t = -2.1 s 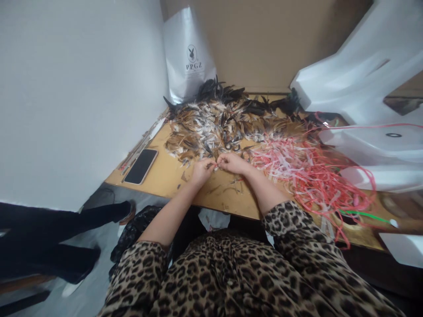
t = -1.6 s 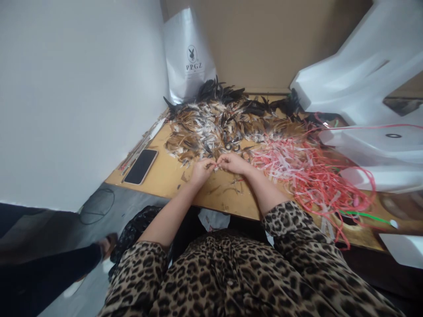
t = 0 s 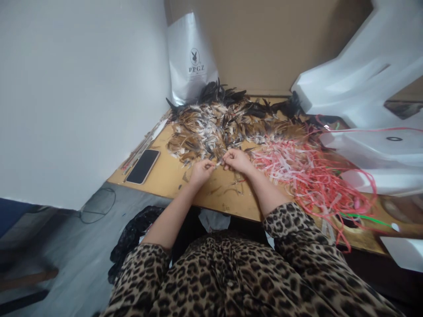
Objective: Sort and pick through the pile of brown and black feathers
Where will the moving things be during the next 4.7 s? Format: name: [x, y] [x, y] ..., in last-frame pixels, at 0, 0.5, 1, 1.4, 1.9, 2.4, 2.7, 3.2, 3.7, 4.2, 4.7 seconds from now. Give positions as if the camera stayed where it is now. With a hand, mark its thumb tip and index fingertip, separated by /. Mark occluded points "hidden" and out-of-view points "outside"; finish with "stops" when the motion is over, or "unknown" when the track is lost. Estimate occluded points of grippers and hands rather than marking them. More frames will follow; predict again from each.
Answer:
small bunch of brown feathers: [219, 155] [219, 154] [230, 142] [229, 145] stops
left hand: [215, 167]/[214, 167] [222, 163]/[217, 163] [229, 150]/[226, 148] [229, 155]/[226, 153] [229, 156]/[225, 155] [228, 156]/[224, 155] [229, 157]/[225, 157] [231, 159]/[226, 157] [229, 158]/[225, 154] [227, 155]/[223, 156] [226, 153]/[221, 154]
right hand: [223, 161]/[224, 160] [223, 161]/[222, 161] [233, 147]/[233, 150] [231, 154]/[231, 155] [231, 157]/[232, 157] [227, 155]/[229, 156] [229, 155]/[232, 158] [229, 155]/[231, 158] [230, 155]/[231, 156] [227, 158]/[229, 158] [226, 156]/[228, 157]

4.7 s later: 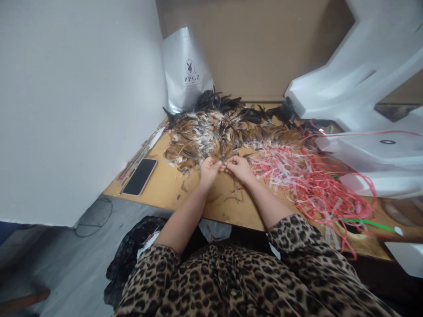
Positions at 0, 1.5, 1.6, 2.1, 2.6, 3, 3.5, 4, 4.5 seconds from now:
small bunch of brown feathers: [223, 154] [227, 153] [237, 147] [251, 135] [251, 136] [250, 136] [244, 139] [244, 140] [264, 129]
left hand: [224, 161]/[219, 162] [227, 163]/[226, 162] [227, 162]/[225, 160] [227, 164]/[226, 163] [227, 165]/[226, 164] [221, 160]/[220, 160] [210, 155]/[212, 155] [214, 156]/[215, 157] [215, 157]/[216, 157]
right hand: [224, 164]/[226, 164] [229, 158]/[232, 161] [238, 149]/[240, 153] [250, 140]/[251, 142] [255, 142]/[256, 143] [253, 143]/[253, 145] [247, 140]/[246, 141] [247, 151]/[247, 150] [268, 130]/[269, 134]

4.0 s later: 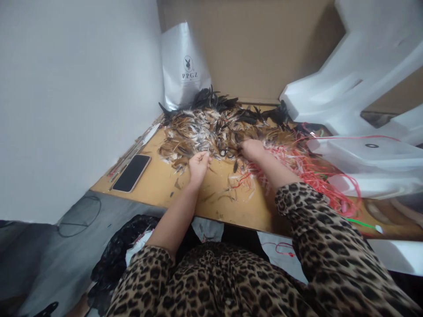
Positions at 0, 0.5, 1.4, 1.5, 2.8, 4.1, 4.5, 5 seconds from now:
small bunch of brown feathers: [239, 139] [260, 129] [271, 136] stops
right hand: [243, 150]/[242, 149] [263, 130]/[264, 134] unknown

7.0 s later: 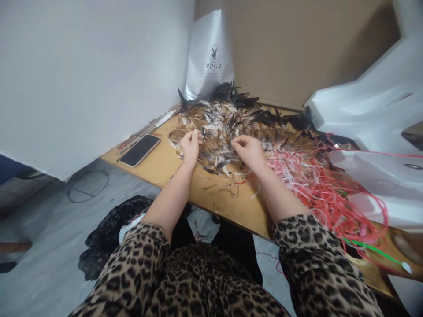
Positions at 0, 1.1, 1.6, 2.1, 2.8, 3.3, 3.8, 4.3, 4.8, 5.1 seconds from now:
small bunch of brown feathers: hidden [223, 148] [218, 156] [223, 145] [221, 145] [221, 146] [225, 138] [220, 144] stops
left hand: [197, 130]/[200, 133] [189, 129]/[199, 135] [180, 131]/[193, 135] [216, 147]/[217, 147] [214, 142]/[217, 149] [221, 156]/[220, 161] [214, 143]/[214, 144] [220, 149]/[221, 151] stops
right hand: [234, 144]/[231, 144] [230, 152]/[225, 152] [220, 161]/[221, 164] [227, 144]/[232, 148] [224, 151]/[228, 153] [225, 150]/[229, 151] [231, 137]/[237, 141] [221, 144]/[226, 147] [219, 147]/[220, 150] [219, 146]/[222, 147]

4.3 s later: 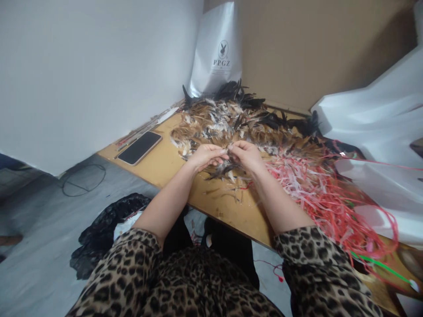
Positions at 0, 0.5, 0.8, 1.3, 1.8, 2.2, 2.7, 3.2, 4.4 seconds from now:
left hand: [226, 152]/[226, 154] [227, 152]/[226, 153] [228, 154]/[228, 155] [226, 148]/[225, 150] [230, 155]/[228, 158] [228, 155]/[230, 157] [229, 157]/[229, 159] [221, 146]/[221, 146] [226, 151]/[226, 152]
right hand: [228, 146]/[232, 150] [225, 150]/[225, 152] [226, 149]/[228, 149] [250, 136]/[251, 137] [228, 148]/[233, 153] [227, 150]/[231, 154] [227, 148]/[230, 152] [238, 156]/[237, 158] [232, 147]/[239, 152]

